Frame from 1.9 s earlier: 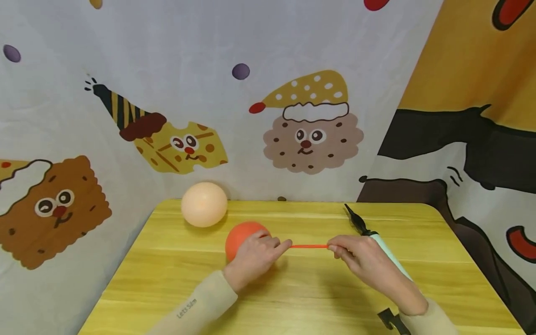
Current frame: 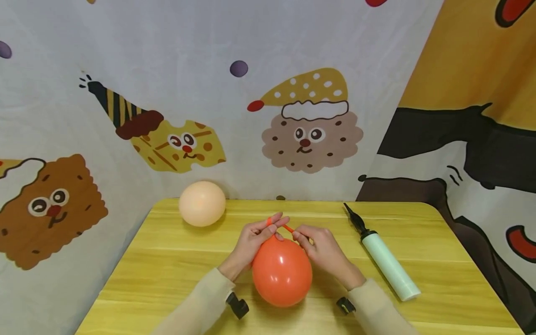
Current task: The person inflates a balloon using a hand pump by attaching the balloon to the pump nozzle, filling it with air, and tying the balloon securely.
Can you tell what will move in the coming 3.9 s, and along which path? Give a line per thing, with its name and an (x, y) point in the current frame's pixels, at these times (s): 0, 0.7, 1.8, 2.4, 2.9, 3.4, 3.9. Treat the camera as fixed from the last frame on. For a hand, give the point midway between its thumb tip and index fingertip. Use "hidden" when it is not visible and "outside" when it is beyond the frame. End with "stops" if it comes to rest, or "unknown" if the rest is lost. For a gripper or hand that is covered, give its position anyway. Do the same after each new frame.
red balloon: (282, 272) (278, 270) (269, 258) (275, 265) (285, 282) (279, 288) (277, 293)
left hand: (282, 233) (295, 233) (299, 244) (299, 242) (298, 245) (296, 250) (293, 255)
right hand: (296, 240) (298, 249) (302, 246) (304, 236) (295, 242) (294, 248) (295, 253)

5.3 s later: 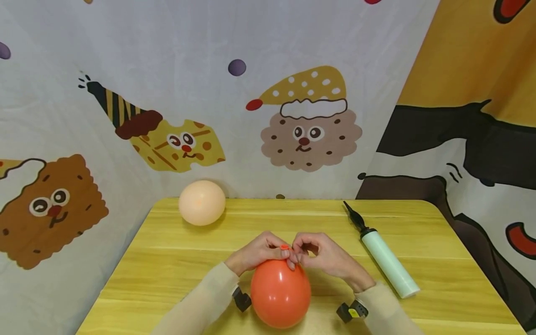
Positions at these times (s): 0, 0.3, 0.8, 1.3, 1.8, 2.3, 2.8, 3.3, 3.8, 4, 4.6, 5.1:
red balloon: (281, 293) (282, 292) (284, 292) (287, 290) (289, 279) (280, 258) (271, 250) (279, 258) (283, 272) (278, 270) (258, 249) (251, 264)
left hand: (295, 259) (294, 257) (295, 256) (296, 254) (299, 246) (299, 239) (297, 239) (300, 236) (299, 239) (299, 240) (292, 238) (286, 243)
right hand: (299, 261) (298, 261) (300, 259) (300, 258) (300, 246) (294, 239) (297, 238) (304, 241) (306, 233) (303, 231) (313, 231) (336, 211)

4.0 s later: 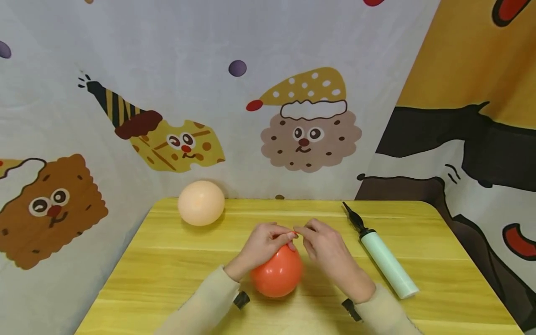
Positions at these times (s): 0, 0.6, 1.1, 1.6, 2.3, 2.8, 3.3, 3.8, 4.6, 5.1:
red balloon: (277, 270) (258, 250) (251, 265) (253, 259) (257, 273) (274, 264) (263, 253) (258, 245) (270, 259) (276, 275)
left hand: (299, 240) (291, 239) (285, 243) (285, 247) (293, 256) (284, 224) (290, 233) (290, 241) (291, 244) (287, 243)
right hand: (302, 232) (313, 231) (336, 212) (328, 212) (317, 214) (299, 234) (294, 242) (293, 239) (291, 237) (287, 240)

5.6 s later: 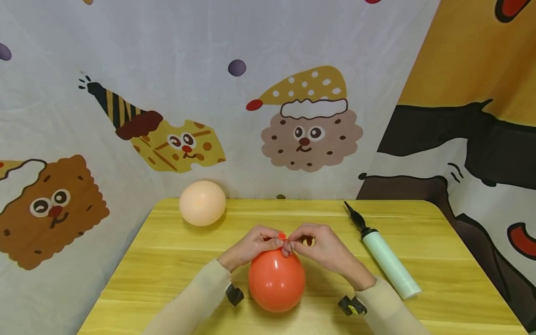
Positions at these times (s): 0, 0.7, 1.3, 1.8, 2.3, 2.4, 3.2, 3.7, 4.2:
red balloon: (277, 280) (280, 283) (286, 281) (289, 272) (290, 265) (290, 265) (293, 265) (293, 264) (294, 259)
left hand: (289, 248) (289, 248) (295, 249) (297, 242) (295, 234) (296, 234) (298, 230) (301, 233) (303, 232)
right hand: (289, 245) (291, 247) (298, 251) (301, 247) (296, 237) (295, 238) (299, 235) (302, 239) (308, 237)

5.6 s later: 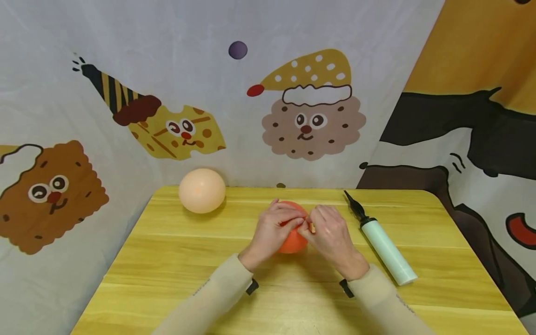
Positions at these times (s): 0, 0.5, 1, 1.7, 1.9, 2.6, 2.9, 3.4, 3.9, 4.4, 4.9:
red balloon: (288, 228) (281, 210) (283, 212) (289, 229) (290, 230) (288, 231) (289, 232) (309, 220) (299, 240) (298, 247) (297, 244)
left hand: (306, 219) (306, 212) (306, 211) (307, 217) (307, 219) (308, 220) (309, 220) (308, 222) (304, 228) (300, 233) (298, 224)
right hand: (314, 223) (310, 216) (309, 214) (313, 221) (314, 222) (315, 223) (315, 224) (315, 226) (310, 230) (305, 234) (297, 226)

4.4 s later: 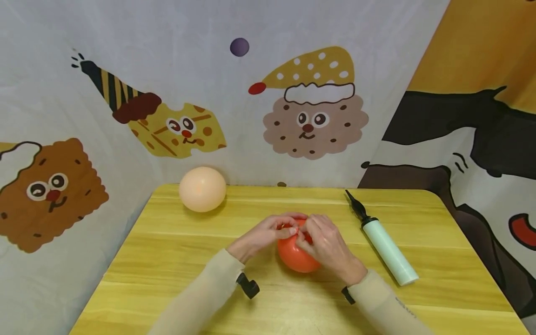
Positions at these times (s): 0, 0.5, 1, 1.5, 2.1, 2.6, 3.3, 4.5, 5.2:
red balloon: (300, 247) (299, 244) (302, 243) (302, 243) (302, 244) (300, 244) (299, 243) (286, 236) (288, 247)
left hand: (302, 233) (299, 223) (300, 222) (300, 221) (302, 222) (297, 221) (299, 221) (301, 227) (301, 229)
right hand: (306, 234) (299, 226) (298, 225) (299, 224) (301, 222) (299, 223) (304, 224) (307, 231) (306, 233)

